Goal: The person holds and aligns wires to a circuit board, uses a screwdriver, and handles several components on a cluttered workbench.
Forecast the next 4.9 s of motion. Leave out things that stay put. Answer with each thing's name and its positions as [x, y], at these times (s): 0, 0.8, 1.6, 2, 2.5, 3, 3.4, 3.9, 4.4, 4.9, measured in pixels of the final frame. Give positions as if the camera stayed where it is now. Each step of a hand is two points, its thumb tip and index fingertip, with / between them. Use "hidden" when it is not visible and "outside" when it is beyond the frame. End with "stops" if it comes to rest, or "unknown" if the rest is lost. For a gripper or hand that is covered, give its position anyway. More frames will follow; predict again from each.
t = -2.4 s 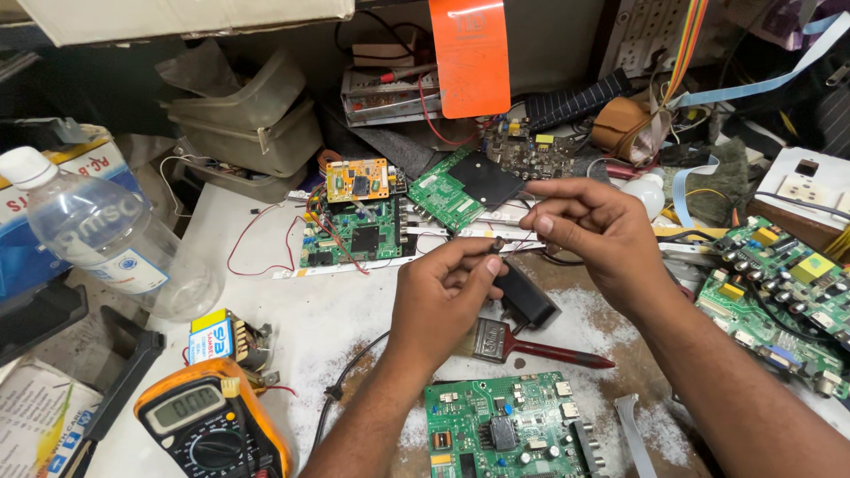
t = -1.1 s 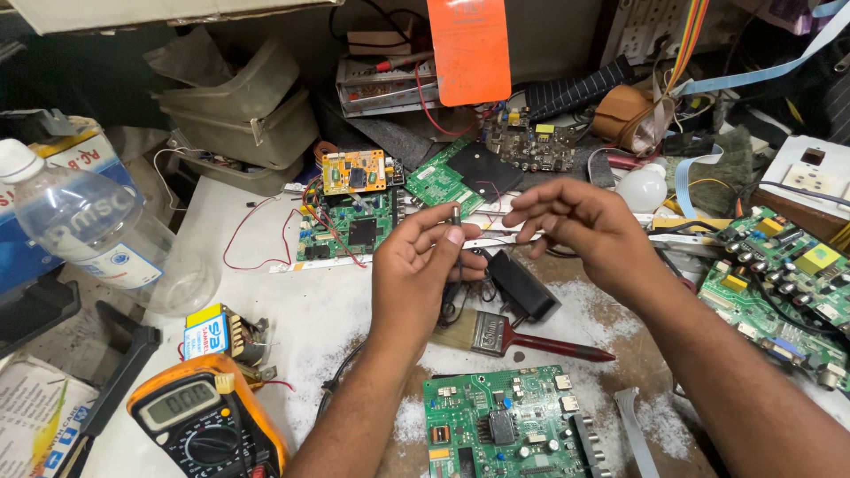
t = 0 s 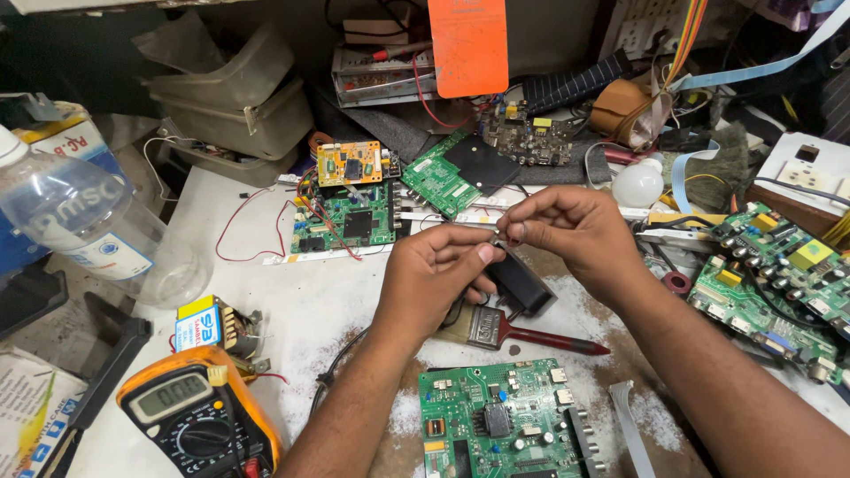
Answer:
thin red wire with small connector: [502, 240] [501, 246] [498, 254] [488, 250] [502, 242] [502, 241] [505, 244] [497, 251] [492, 256] [500, 242]
left hand: [485, 251]/[493, 239] [490, 254]/[492, 243] [484, 250]/[482, 232] [471, 241]/[473, 218] [500, 249]/[501, 223] [493, 249]/[500, 240] [503, 258]/[499, 248] [489, 257]/[482, 251] [488, 261]/[479, 262] [493, 250]/[489, 250]
right hand: [520, 231]/[514, 218] [516, 241]/[510, 226] [526, 221]/[506, 221] [535, 224]/[502, 197] [522, 236]/[517, 224] [522, 231]/[516, 224] [516, 235]/[512, 229] [510, 242]/[503, 239] [508, 245]/[501, 244] [507, 237]/[504, 228]

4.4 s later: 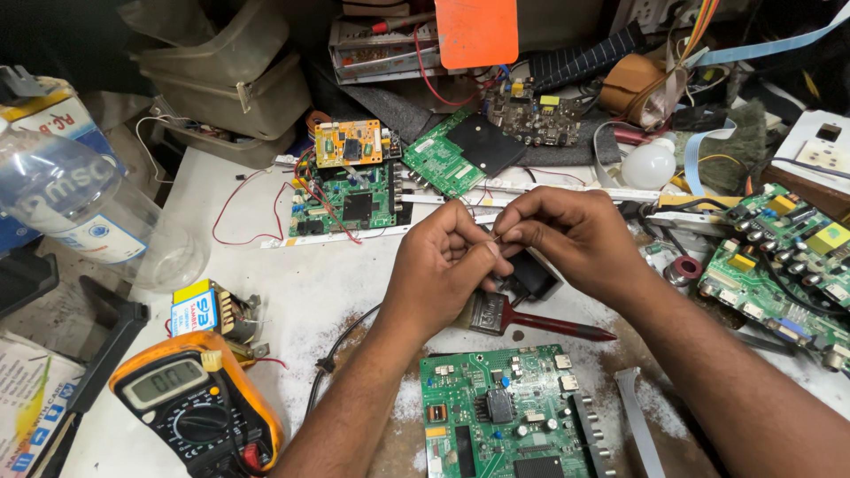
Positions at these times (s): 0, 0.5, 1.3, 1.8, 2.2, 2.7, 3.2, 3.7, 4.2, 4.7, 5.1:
thin red wire with small connector: [497, 240] [505, 226] [497, 226] [466, 187] [489, 214] [493, 251] [471, 197] [455, 224] [452, 251] [449, 281] [442, 284]
left hand: [492, 246]/[483, 247] [498, 235]/[493, 234] [494, 231]/[485, 232] [398, 174]/[402, 180] [464, 220]/[424, 203] [490, 256]/[483, 248] [427, 182]/[433, 168] [361, 172]/[359, 162] [425, 179]/[434, 172] [427, 179]/[431, 188] [427, 180]/[429, 193]
right hand: [514, 230]/[506, 229] [512, 221]/[509, 212] [510, 233]/[510, 218] [526, 201]/[517, 188] [518, 210]/[505, 170] [507, 206]/[485, 190] [510, 204]/[502, 212] [539, 278]/[523, 289] [480, 457]/[464, 468] [483, 447]/[464, 458] [485, 463]/[471, 469]

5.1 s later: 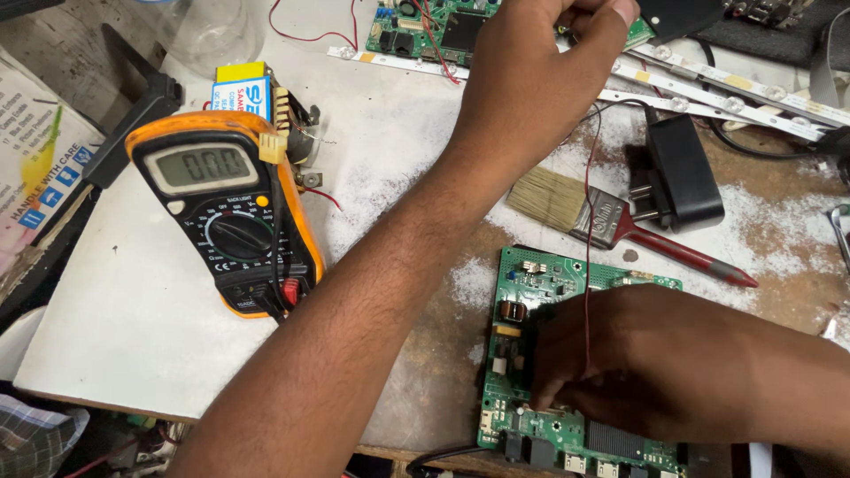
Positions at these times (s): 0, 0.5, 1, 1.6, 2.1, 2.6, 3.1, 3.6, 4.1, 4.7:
black power adapter with cable: [684, 171] [684, 171] [684, 171] [684, 171] [684, 171] [684, 171] [684, 171] [700, 141] outside outside
red-handled paintbrush: [627, 227] [627, 227] [627, 227] [627, 227] [627, 227] [627, 227] [627, 227] [627, 227] [660, 174] [674, 110]
thin red wire with small connector: [588, 179] [602, 183] [591, 184] [592, 186] [591, 189] [583, 191] [582, 186] [571, 170] [589, 163] [599, 171]
left hand: [624, 9]/[610, 38] [638, 19]/[621, 37] [627, 24]/[621, 37] [625, 27]/[620, 38] [627, 30]/[619, 44] [625, 32]/[618, 42] [616, 46]/[613, 56] outside/[616, 31] outside outside
right hand: [567, 411]/[547, 412] [581, 410]/[560, 411] [582, 423]/[583, 409] [567, 419]/[575, 415] [576, 429]/[571, 422] [569, 425]/[562, 406] [583, 423]/[580, 402] [656, 196]/[664, 168] [686, 201]/[654, 172] [667, 171]/[675, 151]

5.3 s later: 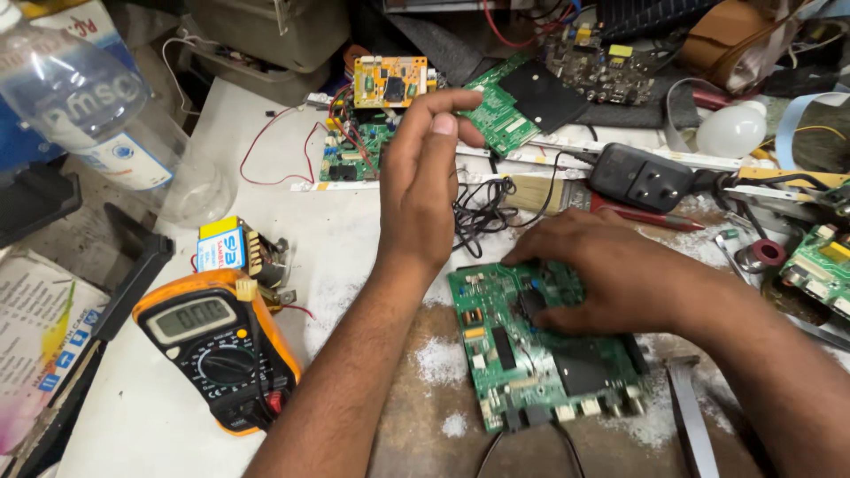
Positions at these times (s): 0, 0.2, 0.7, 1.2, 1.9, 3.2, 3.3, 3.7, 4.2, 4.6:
thin red wire with small connector: [456, 219] [469, 229] [531, 224] [574, 183] [556, 176] [504, 158] [476, 224] [515, 224] [529, 201] [540, 200]
left hand: [445, 121]/[475, 100] [468, 129]/[500, 112] [506, 166]/[534, 67] [571, 185]/[521, 69] [540, 193]/[499, 84] [445, 131]/[439, 93] [463, 137]/[459, 91] [523, 160]/[521, 87] [497, 147]/[495, 103] [540, 196]/[542, 126]
right hand: [545, 330]/[509, 267] [548, 315]/[515, 255] [562, 198]/[560, 190] [582, 190]/[585, 178] [583, 178]/[590, 162] [594, 171]/[595, 156] [566, 203]/[560, 177] [538, 235]/[534, 206] [576, 200]/[543, 180] [578, 190]/[568, 176]

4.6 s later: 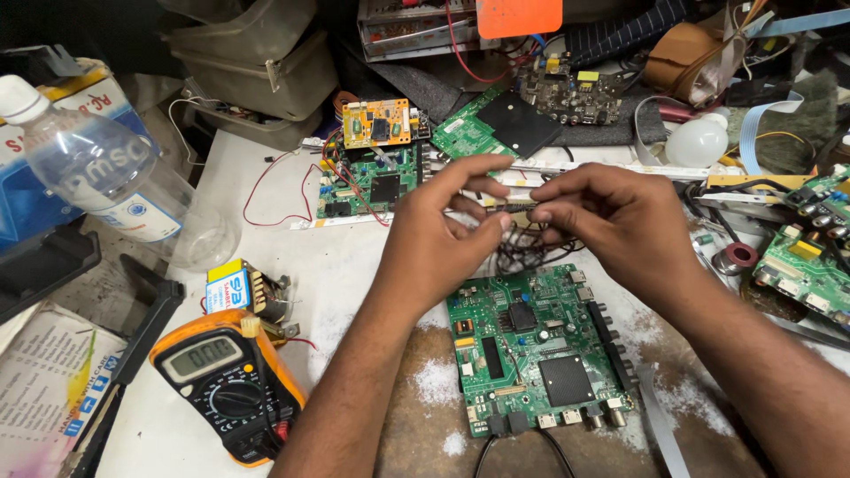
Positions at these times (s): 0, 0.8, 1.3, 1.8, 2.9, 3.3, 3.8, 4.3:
thin red wire with small connector: [511, 223] [489, 243] [440, 231] [503, 176] [500, 202] [496, 183] [490, 192] [532, 157]
left hand: [509, 220]/[504, 158] [471, 223]/[484, 209] [419, 241]/[421, 232] [497, 185]/[498, 145] [483, 181]/[481, 158] [461, 174]/[454, 137] [476, 189]/[479, 155] [498, 190]/[496, 166]
right hand: [547, 211]/[537, 198] [607, 149]/[585, 159] [659, 118]/[661, 72] [548, 201]/[552, 180] [529, 228]/[512, 206] [541, 213]/[516, 182] [557, 193]/[542, 150] [551, 201]/[558, 145]

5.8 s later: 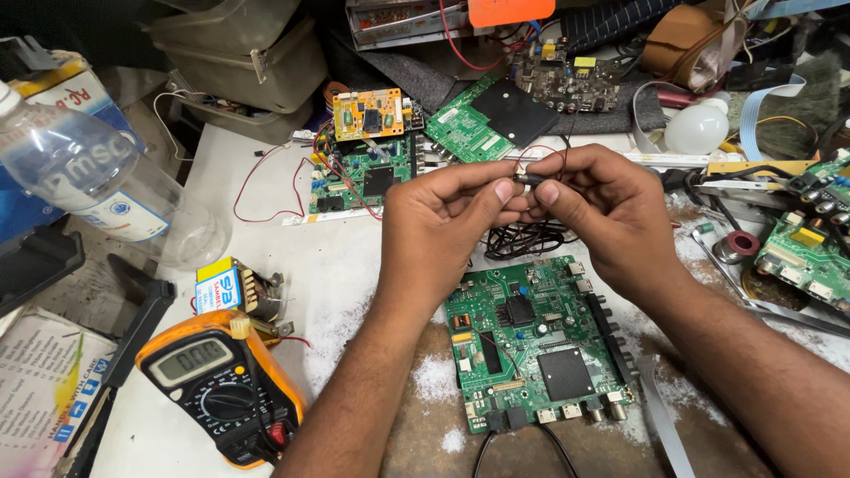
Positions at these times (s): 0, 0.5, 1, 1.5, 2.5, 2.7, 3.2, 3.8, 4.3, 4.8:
thin red wire with small connector: [531, 159] [530, 175] [537, 193] [505, 193] [518, 196] [516, 191] [507, 185] [490, 182] [497, 163] [503, 161]
thin silver screwdriver: hidden hidden [731, 273] [731, 273] [732, 288] [734, 305] [790, 159] [621, 113] [630, 142] [648, 141]
left hand: [506, 184]/[515, 162] [512, 191]/[516, 171] [521, 209]/[522, 198] [473, 179]/[475, 169] [494, 189]/[508, 184] [479, 176]/[497, 180] [473, 168]/[495, 184] [469, 167]/[490, 177] [474, 163]/[489, 159] [480, 165]/[493, 161]
right hand: [550, 191]/[536, 172] [546, 196]/[539, 174] [538, 204]/[529, 171] [783, 125]/[791, 92] [771, 341]/[781, 317] [767, 348]/[795, 302] [780, 207]/[746, 206] [569, 134]/[559, 127] [547, 160]/[563, 147] [543, 170]/[561, 159]

